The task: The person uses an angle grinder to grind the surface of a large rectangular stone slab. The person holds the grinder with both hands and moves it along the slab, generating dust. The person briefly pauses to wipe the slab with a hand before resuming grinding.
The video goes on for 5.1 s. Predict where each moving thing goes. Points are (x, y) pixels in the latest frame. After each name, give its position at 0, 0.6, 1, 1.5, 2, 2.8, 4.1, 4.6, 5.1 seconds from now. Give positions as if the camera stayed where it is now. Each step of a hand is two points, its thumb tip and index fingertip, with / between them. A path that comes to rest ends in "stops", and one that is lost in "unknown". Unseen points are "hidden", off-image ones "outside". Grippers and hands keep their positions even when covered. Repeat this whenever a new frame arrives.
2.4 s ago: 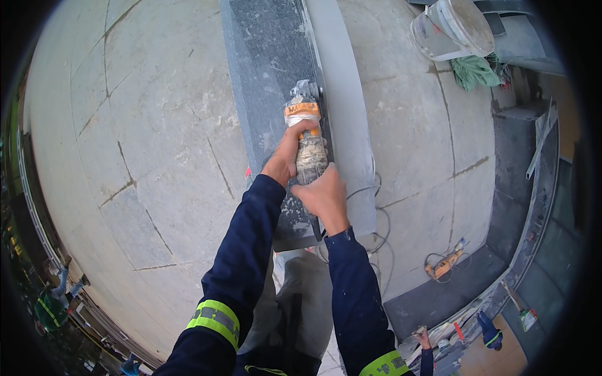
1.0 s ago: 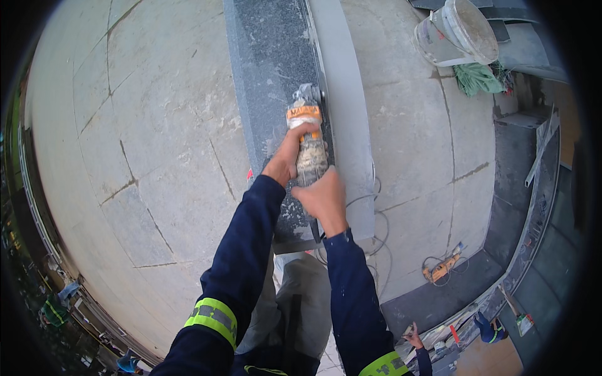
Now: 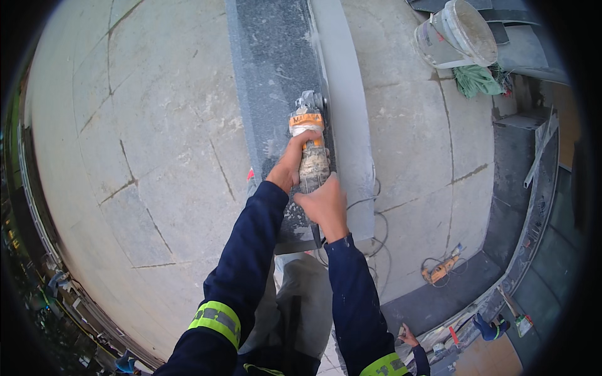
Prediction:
orange and grey corded angle grinder: (311, 146) (308, 134) (244, 206) (176, 227) (246, 185) (296, 154) (298, 147) stops
left hand: (318, 133)/(322, 138) (310, 122)/(320, 129) (228, 184)/(253, 181) (153, 204)/(186, 200) (246, 188)/(263, 183) (302, 145)/(308, 144) (305, 138)/(310, 139) stops
right hand: (300, 195)/(324, 184) (300, 192)/(329, 173) (313, 298)/(321, 284) (332, 338)/(337, 331) (244, 257)/(280, 224) (287, 205)/(309, 189) (288, 194)/(310, 179) stops

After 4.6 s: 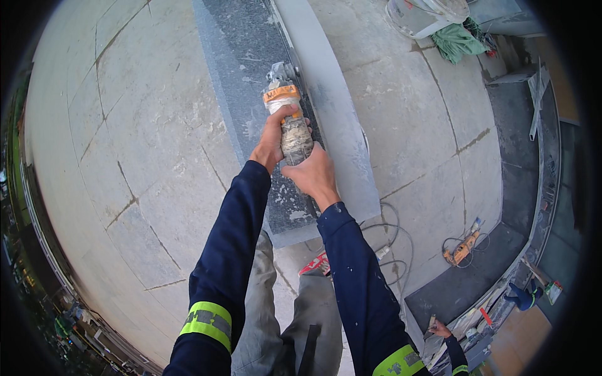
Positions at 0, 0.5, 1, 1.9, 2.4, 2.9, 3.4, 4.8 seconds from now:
left hand: (294, 107)/(300, 110) (294, 106)/(301, 111) (291, 95)/(298, 101) (296, 100)/(302, 106) (299, 109)/(306, 115) (296, 102)/(305, 110) (297, 102)/(304, 108) (295, 93)/(303, 101)
right hand: (286, 168)/(307, 153) (287, 167)/(307, 153) (286, 159)/(302, 151) (289, 164)/(308, 156) (291, 174)/(314, 164) (291, 168)/(307, 160) (289, 166)/(308, 158) (286, 157)/(306, 151)

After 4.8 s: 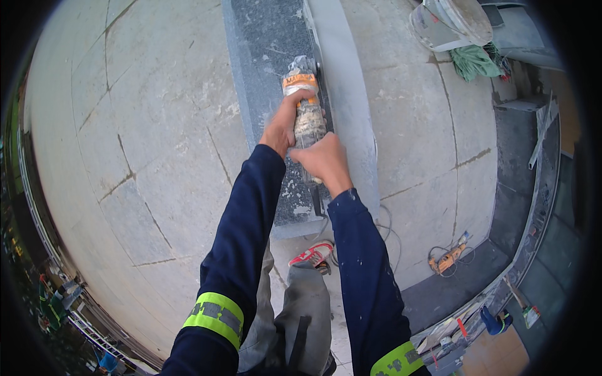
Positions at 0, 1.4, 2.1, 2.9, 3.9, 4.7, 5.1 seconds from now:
orange and grey corded angle grinder: (307, 110) (313, 132) (310, 121) (311, 124) (314, 139) (308, 106) (312, 138)
left hand: (313, 93)/(318, 99) (319, 117)/(322, 121) (315, 105)/(321, 111) (317, 108)/(323, 115) (320, 124)/(324, 129) (314, 90)/(319, 97) (317, 123)/(321, 128)
right hand: (297, 155)/(315, 151) (302, 180)/(322, 172) (300, 167)/(318, 160) (301, 170)/(321, 163) (304, 187)/(322, 179) (298, 152)/(313, 149) (300, 186)/(322, 177)

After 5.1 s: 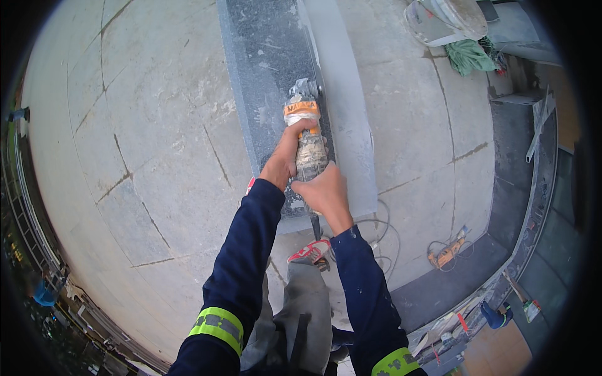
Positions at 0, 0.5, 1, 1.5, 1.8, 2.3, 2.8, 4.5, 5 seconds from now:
orange and grey corded angle grinder: (308, 134) (304, 105) (308, 133) (309, 139) (309, 143) (304, 106) (310, 140) (311, 152) (305, 110)
left hand: (313, 119)/(317, 124) (309, 87)/(314, 95) (314, 117)/(317, 121) (315, 124)/(319, 128) (315, 130)/(318, 134) (308, 88)/(315, 95) (315, 126)/(319, 130) (317, 140)/(321, 143) (309, 90)/(314, 98)
right hand: (297, 183)/(319, 173) (296, 151)/(309, 147) (300, 181)/(318, 171) (300, 187)/(320, 177) (299, 192)/(319, 183) (295, 150)/(309, 146) (299, 187)/(318, 178) (302, 201)/(322, 191) (295, 154)/(310, 150)

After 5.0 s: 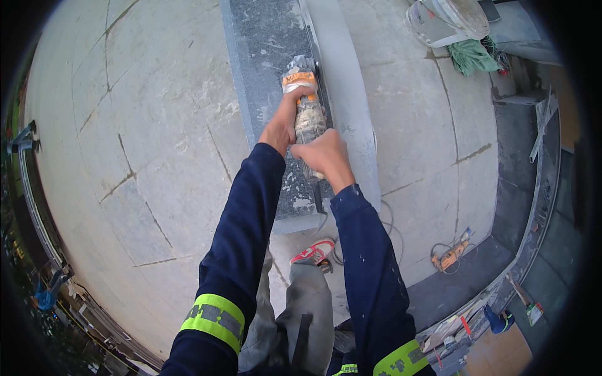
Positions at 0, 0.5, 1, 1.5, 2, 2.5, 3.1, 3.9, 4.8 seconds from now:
orange and grey corded angle grinder: (307, 109) (312, 135) (308, 126) (312, 145) (313, 153) (308, 114) (310, 133) (312, 148) (316, 161)
left hand: (311, 89)/(317, 97) (317, 121)/(322, 127) (312, 108)/(318, 116) (318, 130)/(322, 136) (319, 140)/(324, 145) (313, 94)/(318, 103) (315, 117)/(321, 124) (318, 134)/(322, 139) (321, 149)/(326, 152)
right hand: (297, 152)/(313, 149) (303, 183)/(322, 176) (297, 172)/(316, 165) (303, 194)/(325, 183) (304, 203)/(324, 192) (299, 158)/(314, 155) (302, 180)/(320, 172) (303, 197)/(324, 186) (305, 209)/(325, 199)

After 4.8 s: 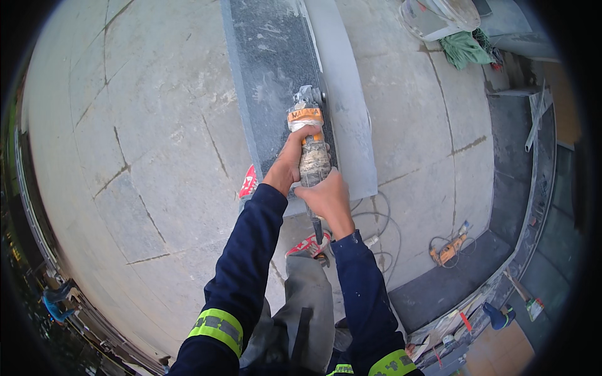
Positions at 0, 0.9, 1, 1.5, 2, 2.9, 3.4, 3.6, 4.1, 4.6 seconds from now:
orange and grey corded angle grinder: (311, 140) (310, 135) (309, 127) (303, 109) (310, 135) (310, 139) (305, 117) (310, 144) (306, 103) (309, 143)
left hand: (317, 127)/(321, 133) (315, 122)/(320, 128) (315, 113)/(320, 121) (308, 91)/(314, 100) (315, 121)/(321, 127) (315, 124)/(320, 130) (310, 101)/(316, 109) (315, 130)/(321, 136) (311, 82)/(318, 93) (316, 129)/(319, 133)
right hand: (301, 189)/(322, 180) (301, 182)/(322, 173) (301, 175)/(322, 166) (296, 152)/(311, 149) (301, 184)/(322, 174) (301, 187)/(321, 178) (297, 163)/(313, 159) (301, 192)/(321, 184) (298, 144)/(311, 143) (301, 191)/(321, 181)

